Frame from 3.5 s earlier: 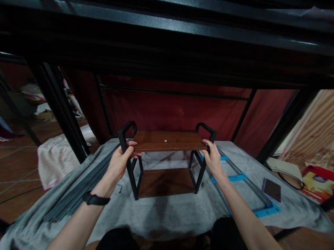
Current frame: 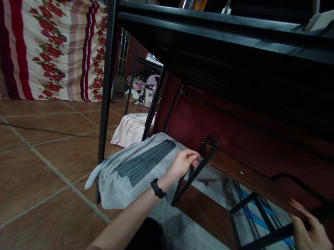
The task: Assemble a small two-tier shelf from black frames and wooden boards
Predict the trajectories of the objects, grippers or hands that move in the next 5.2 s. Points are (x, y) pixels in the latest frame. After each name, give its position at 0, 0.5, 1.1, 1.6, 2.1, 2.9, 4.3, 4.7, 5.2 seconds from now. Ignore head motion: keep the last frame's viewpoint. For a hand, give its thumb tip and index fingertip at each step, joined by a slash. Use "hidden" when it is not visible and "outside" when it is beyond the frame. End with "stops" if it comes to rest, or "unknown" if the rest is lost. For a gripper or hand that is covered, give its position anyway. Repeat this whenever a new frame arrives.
left hand: (199, 157)/(200, 158) (199, 156)/(201, 157) (202, 154)/(198, 153) (202, 157)/(196, 157) (199, 152)/(195, 154) (201, 155)/(195, 153) (202, 158)/(197, 156) stops

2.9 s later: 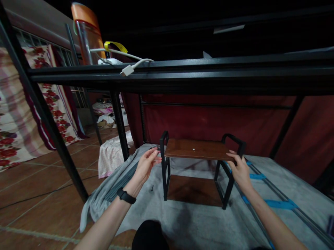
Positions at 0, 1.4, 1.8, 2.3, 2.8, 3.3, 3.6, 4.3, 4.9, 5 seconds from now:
small metal screw: (152, 188) (152, 188) (152, 188) (152, 188) (152, 188) (152, 188) (153, 188) (177, 181) (226, 157) (230, 159)
left hand: (159, 152)/(158, 152) (161, 153)/(161, 154) (160, 153)/(160, 154) (162, 154)/(161, 156) (161, 155)/(160, 157) (156, 156)/(156, 154) (155, 184)/(152, 186) (175, 185)/(173, 182) (221, 162)/(221, 161) (223, 163)/(223, 162)
right hand: (228, 160)/(226, 155) (230, 160)/(228, 155) (229, 160)/(228, 155) (229, 160)/(228, 154) (229, 160)/(228, 154) (231, 161)/(229, 155) (229, 161)/(228, 155) (229, 162)/(226, 153) (233, 167)/(238, 156) (237, 169)/(238, 160)

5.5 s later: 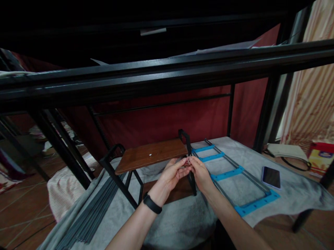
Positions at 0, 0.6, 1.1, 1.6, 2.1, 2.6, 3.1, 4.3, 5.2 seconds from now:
small metal screw: (188, 159) (193, 150) (192, 148) (193, 149) (192, 150) (192, 150) (194, 150) (193, 146) (192, 148)
left hand: (186, 160)/(185, 159) (176, 153)/(179, 154) (175, 153)/(176, 154) (175, 153)/(178, 153) stops
right hand: (191, 158)/(187, 160) (194, 151)/(191, 152) (193, 150)/(189, 152) (192, 149)/(191, 150) (191, 149)/(189, 151) (191, 149)/(191, 150) (194, 147)/(193, 151) (194, 144)/(192, 150) (191, 147)/(193, 154)

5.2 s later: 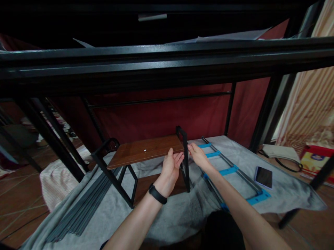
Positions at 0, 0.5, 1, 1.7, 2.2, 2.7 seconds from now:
left hand: (173, 150)/(174, 152) (174, 149)/(178, 152) (174, 150)/(176, 153) (125, 181)/(125, 179) (105, 170)/(109, 173) (104, 168)/(107, 169)

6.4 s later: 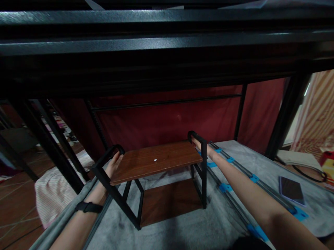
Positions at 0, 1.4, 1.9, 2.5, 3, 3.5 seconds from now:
left hand: (122, 157)/(122, 154) (125, 153)/(127, 156) (126, 153)/(128, 153) (114, 175)/(117, 170) (109, 189)/(114, 177) (107, 182)/(115, 175)

